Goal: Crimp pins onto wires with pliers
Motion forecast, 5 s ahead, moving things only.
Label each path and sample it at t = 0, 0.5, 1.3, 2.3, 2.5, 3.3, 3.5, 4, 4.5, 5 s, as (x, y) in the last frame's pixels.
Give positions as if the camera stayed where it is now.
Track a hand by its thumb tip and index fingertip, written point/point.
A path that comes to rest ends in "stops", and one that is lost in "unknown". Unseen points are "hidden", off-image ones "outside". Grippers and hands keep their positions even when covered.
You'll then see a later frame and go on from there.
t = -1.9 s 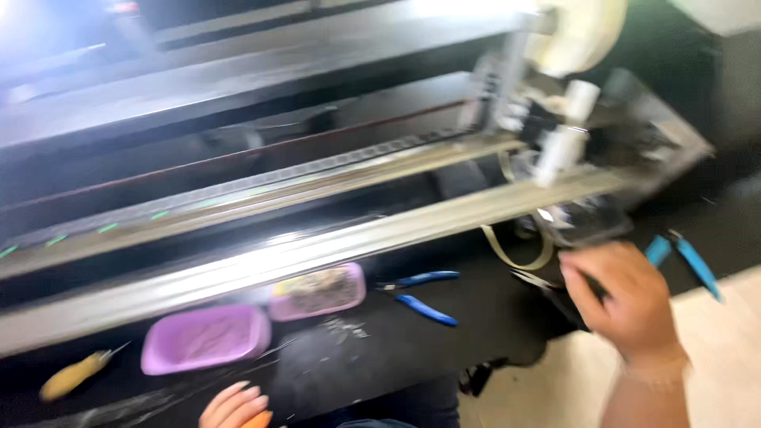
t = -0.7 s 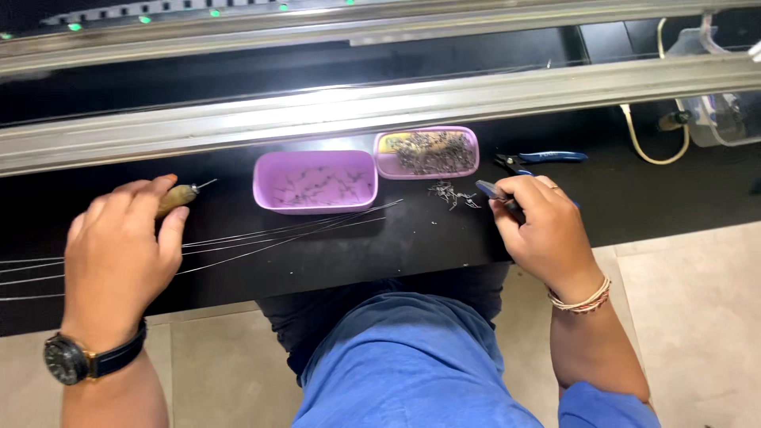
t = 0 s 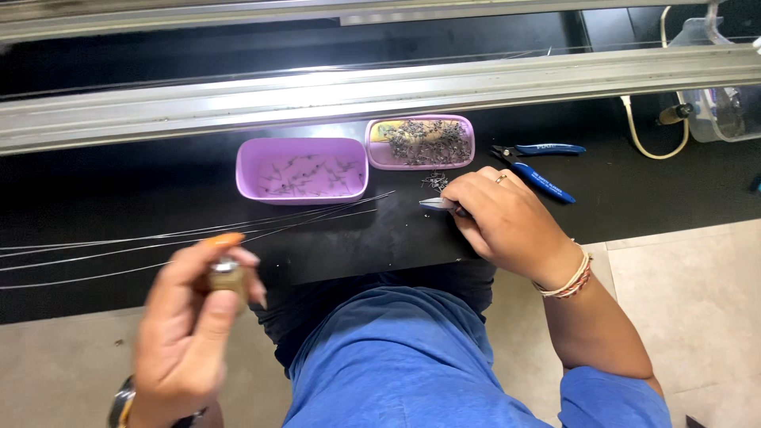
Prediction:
wooden-handled awl: (226, 281) (390, 291) (401, 296) (328, 263) (331, 265) (322, 269) (323, 275) (338, 249) (327, 272) (311, 267)
black-handled flat-nose pliers: (449, 206) (544, 205) (511, 330) (433, 245) (435, 241) (436, 265) (442, 267) (431, 260) (425, 260) (438, 263)
small coiled metal pin: hidden (475, 224) (455, 252) (399, 221) (404, 223) (401, 232) (402, 238) (378, 216) (393, 226) (371, 231)
left hand: (229, 292)/(235, 241) (429, 294)/(439, 252) (447, 292)/(452, 238) (374, 263)/(385, 214) (377, 267)/(388, 217) (369, 272)/(376, 236) (372, 275)/(380, 236) (354, 260)/(361, 242) (373, 263)/(359, 214) (357, 266)/(366, 230)
right hand: (463, 209)/(450, 205) (486, 225)/(513, 208) (460, 265)/(494, 289) (434, 269)/(442, 216) (432, 267)/(441, 218) (449, 296)/(428, 232) (455, 296)/(432, 235) (432, 291)/(434, 234) (429, 285)/(428, 233) (447, 305)/(430, 233)

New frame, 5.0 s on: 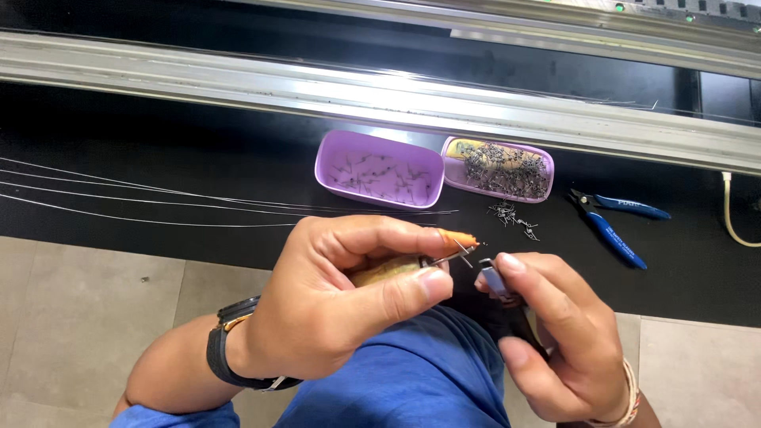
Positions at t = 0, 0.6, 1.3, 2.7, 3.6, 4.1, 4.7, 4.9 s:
wooden-handled awl: (392, 271) (388, 279) (316, 325) (362, 236) (419, 289) (434, 290) (486, 324) (475, 318)
black-handled flat-nose pliers: (508, 297) (493, 315) (471, 333) (551, 253) (528, 230) (566, 237) (639, 330) (616, 350)
small coiled metal pin: (465, 252) (469, 281) (356, 349) hidden hidden hidden hidden hidden
left hand: (443, 284)/(458, 249) (452, 289)/(457, 273) (364, 363)/(360, 331) (389, 221)/(390, 187) (450, 293)/(459, 257) (474, 303)/(484, 262) (536, 341)/(549, 290) (527, 332)/(536, 281)
right hand: (508, 342)/(506, 264) (506, 344)/(487, 282) (498, 329)/(451, 330) (546, 257)/(545, 243) (530, 238)/(526, 226) (544, 233)/(550, 220) (563, 299)/(615, 308) (554, 310)/(593, 323)

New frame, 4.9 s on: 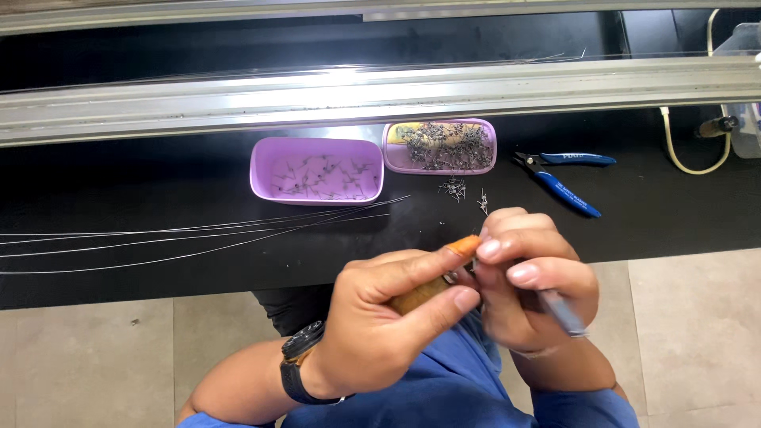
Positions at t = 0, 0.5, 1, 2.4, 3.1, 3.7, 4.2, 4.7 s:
wooden-handled awl: (419, 295) (354, 265) (346, 276) (337, 273) (316, 286) (313, 287) (310, 287) hidden
black-handled flat-nose pliers: (548, 300) (468, 260) (454, 262) (443, 274) (453, 284) (437, 291) (453, 290) (445, 329)
small coiled metal pin: (473, 262) (417, 232) (419, 238) (395, 238) (400, 248) (397, 256) (399, 264) (309, 364)
left hand: (470, 298)/(469, 247) (402, 273)/(412, 226) (395, 284)/(402, 236) (359, 278)/(370, 265) (365, 291)/(377, 251) (368, 290)/(369, 258) (374, 291)/(373, 265) (315, 371)/(312, 344)
right hand: (491, 272)/(524, 277) (467, 289)/(477, 229) (459, 289)/(459, 239) (442, 297)/(447, 244) (474, 320)/(434, 255) (450, 320)/(431, 255) (468, 327)/(438, 257) (458, 339)/(425, 329)

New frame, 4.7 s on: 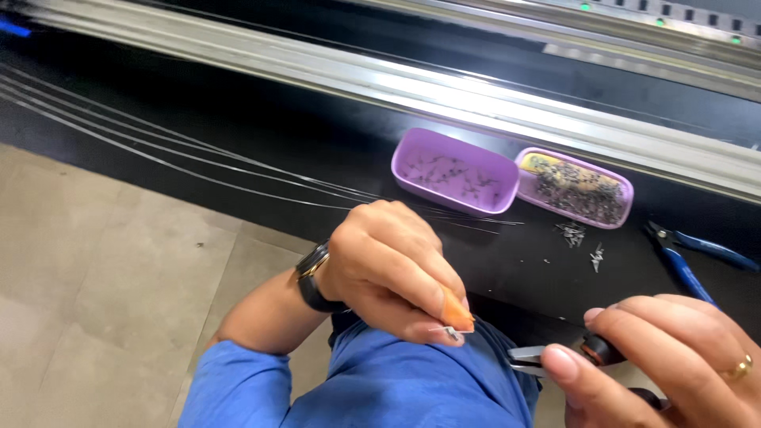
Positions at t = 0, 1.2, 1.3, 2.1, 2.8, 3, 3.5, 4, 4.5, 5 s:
wooden-handled awl: hidden hidden hidden (458, 248) (486, 281) (494, 288) (501, 295) (502, 298) (535, 298) (576, 297)
black-handled flat-nose pliers: (571, 357) (690, 290) (683, 281) (608, 284) (607, 271) (607, 271) (619, 273) (619, 264) (694, 289) (675, 288)
small coiled metal pin: hidden hidden hidden hidden hidden hidden hidden hidden (646, 308) (619, 289)
left hand: (455, 340)/(459, 316) (441, 191)/(452, 168) (431, 176)/(450, 145) (485, 241)/(495, 211) (510, 281)/(529, 249) (518, 287)/(539, 257) (526, 298)/(545, 266) (528, 305)/(548, 270) (594, 329)/(617, 311) (587, 299)/(628, 300)
right hand: (579, 372)/(550, 348) (658, 286)/(682, 248) (659, 278)/(667, 261) (611, 288)/(604, 275) (612, 282)/(604, 260) (616, 287)/(605, 263) (622, 283)/(615, 265) (627, 278)/(619, 252) (657, 310)/(662, 275) (632, 303)/(645, 269)

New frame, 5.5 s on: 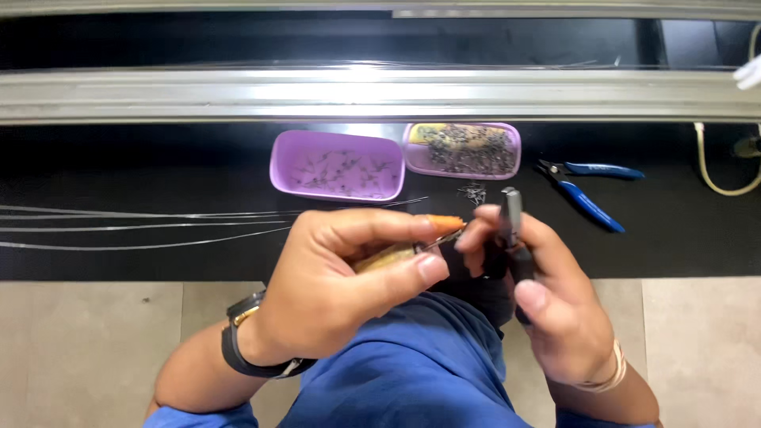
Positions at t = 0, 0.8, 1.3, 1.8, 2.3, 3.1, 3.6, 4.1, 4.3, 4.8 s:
wooden-handled awl: (390, 257) (366, 261) (364, 266) (363, 271) (378, 259) (403, 239) (358, 261) (358, 261) (359, 266) (307, 319)
black-handled flat-nose pliers: (511, 243) (483, 280) (482, 280) (485, 283) (491, 263) (474, 269) (483, 285) (470, 293) (469, 294) (476, 314)
small coiled metal pin: (457, 234) (453, 240) (451, 243) (450, 248) (428, 235) (445, 216) (430, 238) (441, 251) (441, 263) (347, 330)
left hand: (441, 270)/(451, 228) (421, 270)/(432, 229) (417, 283)/(422, 243) (417, 287)/(423, 248) (416, 240)/(416, 224) (407, 275)/(436, 235) (413, 275)/(421, 237) (420, 269)/(417, 250) (417, 275)/(412, 261) (365, 342)/(352, 315)
right hand: (523, 288)/(487, 219) (496, 305)/(479, 240) (493, 318)/(483, 241) (494, 318)/(485, 248) (495, 304)/(495, 228) (464, 291)/(483, 237) (496, 336)/(477, 247) (482, 320)/(463, 258) (491, 323)/(461, 263) (499, 334)/(467, 310)

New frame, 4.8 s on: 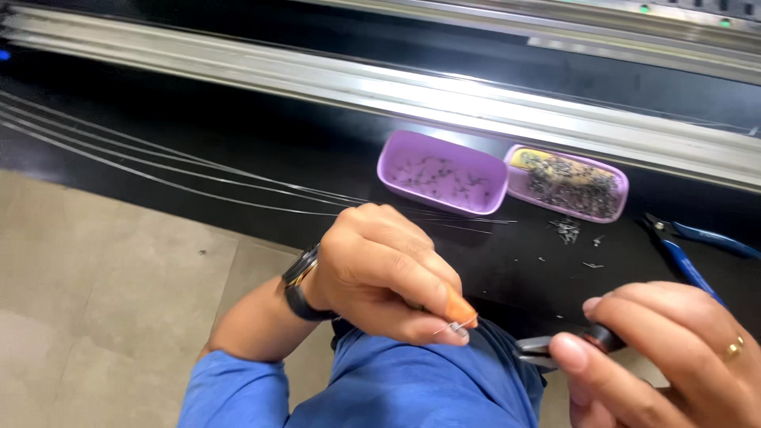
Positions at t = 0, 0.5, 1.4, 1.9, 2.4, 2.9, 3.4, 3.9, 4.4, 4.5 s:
wooden-handled awl: (416, 306) (413, 256) (409, 200) (478, 261) (479, 261) (481, 261) (482, 260) (480, 262) (472, 274) (471, 274)
black-handled flat-nose pliers: (571, 347) (525, 350) (615, 277) (591, 272) (673, 289) (645, 286) (606, 304) (566, 301) (574, 315) (581, 304)
small coiled metal pin: (454, 327) (432, 358) hidden hidden hidden hidden hidden hidden hidden hidden
small coiled metal pin: (593, 265) (593, 265) (593, 265) (601, 280) (610, 300) (589, 280) (564, 257) (548, 259) (557, 276) (556, 276)
left hand: (470, 343)/(463, 314) (426, 369)/(438, 338) (436, 184)/(447, 151) (503, 260)/(525, 227) (569, 312)/(602, 307) (563, 303)/(594, 297) (535, 282)/(542, 255) (532, 286)/(543, 252) (526, 299)/(536, 268) (528, 287)/(538, 257)
right hand: (592, 374)/(562, 341) (511, 343)/(478, 348) (613, 276)/(608, 266) (602, 280)/(589, 264) (614, 307)/(634, 280) (596, 304)/(609, 274) (588, 337)/(603, 258) (563, 337)/(580, 270) (577, 357)/(580, 281) (573, 362)/(586, 275)

